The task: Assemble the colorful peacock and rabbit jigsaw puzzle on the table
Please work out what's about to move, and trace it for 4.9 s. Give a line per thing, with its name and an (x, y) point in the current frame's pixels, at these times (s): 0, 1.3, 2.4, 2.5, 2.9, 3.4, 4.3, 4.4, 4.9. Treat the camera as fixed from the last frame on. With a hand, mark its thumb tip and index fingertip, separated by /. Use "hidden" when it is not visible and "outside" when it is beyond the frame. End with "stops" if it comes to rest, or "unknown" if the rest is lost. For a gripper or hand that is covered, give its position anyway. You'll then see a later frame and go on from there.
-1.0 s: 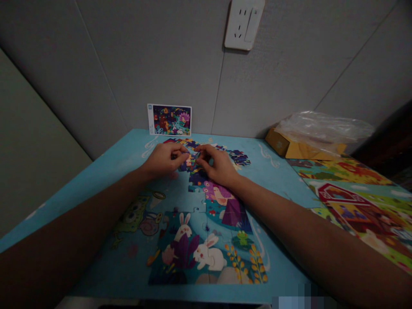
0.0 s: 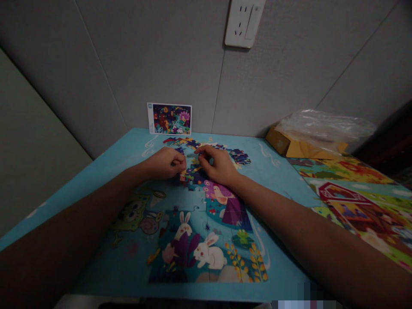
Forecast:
orange and blue patterned puzzle piece: (187, 176) (186, 181) (183, 184) stops
left hand: (184, 167)/(179, 174) (184, 172)/(179, 176) (184, 175)/(185, 176) (183, 174)/(186, 176) (181, 172)/(184, 178) (181, 173)/(184, 179) (182, 172)/(183, 179) (186, 174)/(185, 178) (188, 176)/(185, 178)
right hand: (201, 158)/(195, 154) (192, 174)/(190, 176) (201, 174)/(189, 162) (201, 178)/(187, 169) (197, 188)/(189, 189) (199, 190)/(185, 187) (198, 187)/(184, 187) (203, 163)/(192, 153) (207, 157)/(205, 153)

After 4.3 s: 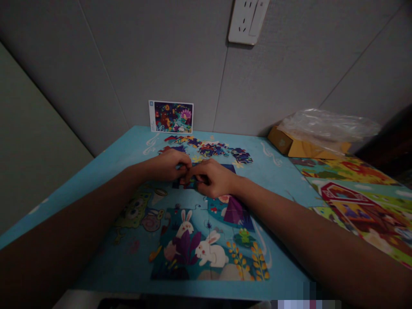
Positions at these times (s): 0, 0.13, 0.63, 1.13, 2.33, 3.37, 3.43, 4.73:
dark puzzle piece with red motif: hidden hidden hidden hidden (180, 150) (190, 149) (187, 147) hidden
left hand: (183, 171)/(185, 178) (187, 172)/(187, 176) (189, 174)/(186, 176) (190, 168)/(187, 171) (173, 149)/(174, 148) (192, 159)/(191, 143) (190, 156)/(188, 142) (195, 163)/(198, 145)
right hand: (200, 186)/(185, 185) (204, 162)/(194, 151) (209, 155)/(207, 152) (207, 156)/(206, 157) (208, 155)/(206, 154) (199, 155)/(200, 152) (202, 154)/(203, 148) (210, 148)/(207, 144)

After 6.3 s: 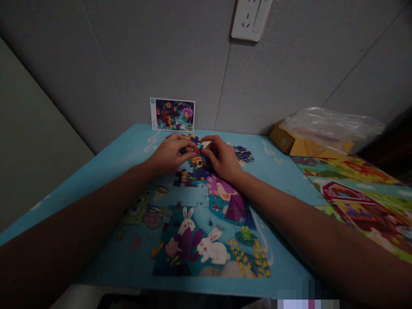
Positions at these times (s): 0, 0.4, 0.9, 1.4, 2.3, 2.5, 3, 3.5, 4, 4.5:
purple puzzle piece with orange motif: (199, 158) (200, 154) (201, 155) (199, 154) (198, 151) (197, 148) (184, 149) (183, 148) (185, 149) hidden
indigo and pink puzzle piece: hidden hidden hidden hidden hidden hidden hidden (222, 149) (218, 148) (200, 155)
left hand: (196, 154)/(197, 149) (195, 152)/(193, 150) (196, 156)/(199, 146) (197, 160)/(192, 153) (196, 164)/(188, 154) (194, 159)/(187, 150) (186, 153)/(185, 151) (185, 152)/(187, 150) (185, 152)/(188, 150) (198, 161)/(199, 144)
right hand: (203, 150)/(201, 141) (204, 152)/(202, 137) (205, 148)/(201, 139) (202, 149)/(201, 142) (204, 149)/(201, 148) (205, 148)/(201, 143) (222, 156)/(227, 146) (220, 151)/(226, 147) (218, 152)/(215, 145) (207, 153)/(193, 151)

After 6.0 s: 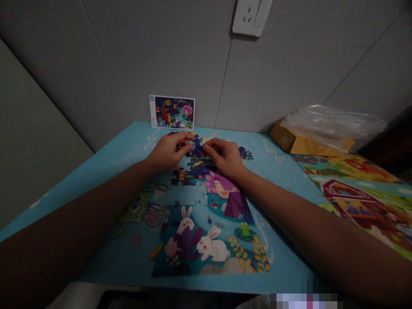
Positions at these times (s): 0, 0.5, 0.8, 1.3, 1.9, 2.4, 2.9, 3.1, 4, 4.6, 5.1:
indigo and pink puzzle piece: (198, 149) (196, 163) (195, 178) (193, 182) (192, 167) (190, 143) (198, 147) hidden hidden hidden hidden
dark blue leaf-patterned puzzle piece: hidden hidden (243, 154) (243, 154) (243, 154) (230, 147) (223, 143) (218, 141) (198, 156) (197, 143) (197, 149)
left hand: (193, 147)/(195, 140) (195, 151)/(198, 150) (196, 157)/(199, 160) (194, 160)/(196, 163) (192, 146)/(200, 145) (185, 141)/(187, 140) (193, 151)/(196, 153) (197, 154)/(198, 150) (194, 150)/(195, 150) (191, 144)/(188, 148) (191, 147)/(187, 153)
right hand: (203, 148)/(202, 150) (198, 154)/(201, 157) (196, 172)/(207, 176) (194, 179)/(207, 183) (192, 157)/(203, 168) (226, 153)/(231, 144) (224, 153)/(223, 139) (217, 146)/(213, 132) (202, 148)/(196, 147) (238, 135)/(228, 130) (226, 148)/(237, 147)

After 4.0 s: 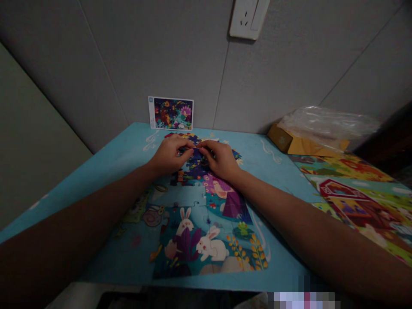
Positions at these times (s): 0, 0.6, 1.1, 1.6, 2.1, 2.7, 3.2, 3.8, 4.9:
dark blue leaf-patterned puzzle piece: (197, 157) (196, 144) (196, 151) (196, 150) hidden hidden hidden hidden hidden
blue patterned puzzle piece: hidden hidden (227, 150) (224, 147) (200, 156) (202, 159) (194, 145) (200, 149) (197, 149)
left hand: (193, 151)/(194, 151) (190, 145)/(187, 149) (190, 148)/(186, 155) (191, 151)/(188, 155) (193, 156)/(191, 157) (197, 158)/(193, 156) (188, 146)/(183, 145) (194, 151)/(190, 148) (191, 158)/(191, 147)
right hand: (201, 149)/(195, 149) (237, 137)/(227, 132) (225, 149)/(236, 148) (224, 142)/(225, 145) (199, 153)/(203, 155) (201, 150)/(208, 156) (232, 142)/(238, 150) (204, 153)/(205, 145) (212, 154)/(212, 142)

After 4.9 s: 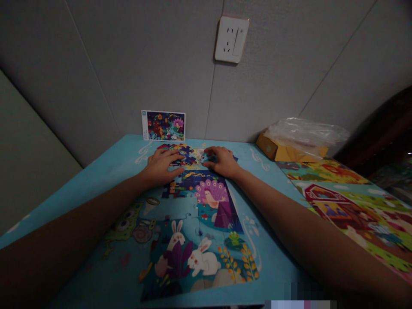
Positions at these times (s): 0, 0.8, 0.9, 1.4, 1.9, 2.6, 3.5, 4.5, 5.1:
blue and teal puzzle piece: hidden (223, 160) (222, 159) (191, 161) (190, 163) (195, 163) (191, 174) (182, 195) (175, 204)
left hand: (184, 169)/(184, 158) (187, 170)/(190, 155) (186, 169)/(188, 156) (184, 171)/(184, 156) (185, 170)/(185, 157) (190, 171)/(195, 160) (188, 169)/(190, 164) (184, 170)/(181, 178) (186, 169)/(182, 176)
right hand: (204, 164)/(204, 152) (230, 149)/(223, 145) (231, 154)/(224, 149) (194, 165)/(191, 160) (196, 168)/(194, 162) (198, 157)/(197, 161) (195, 163)/(191, 163) (179, 193)/(181, 189) (168, 201)/(167, 196)

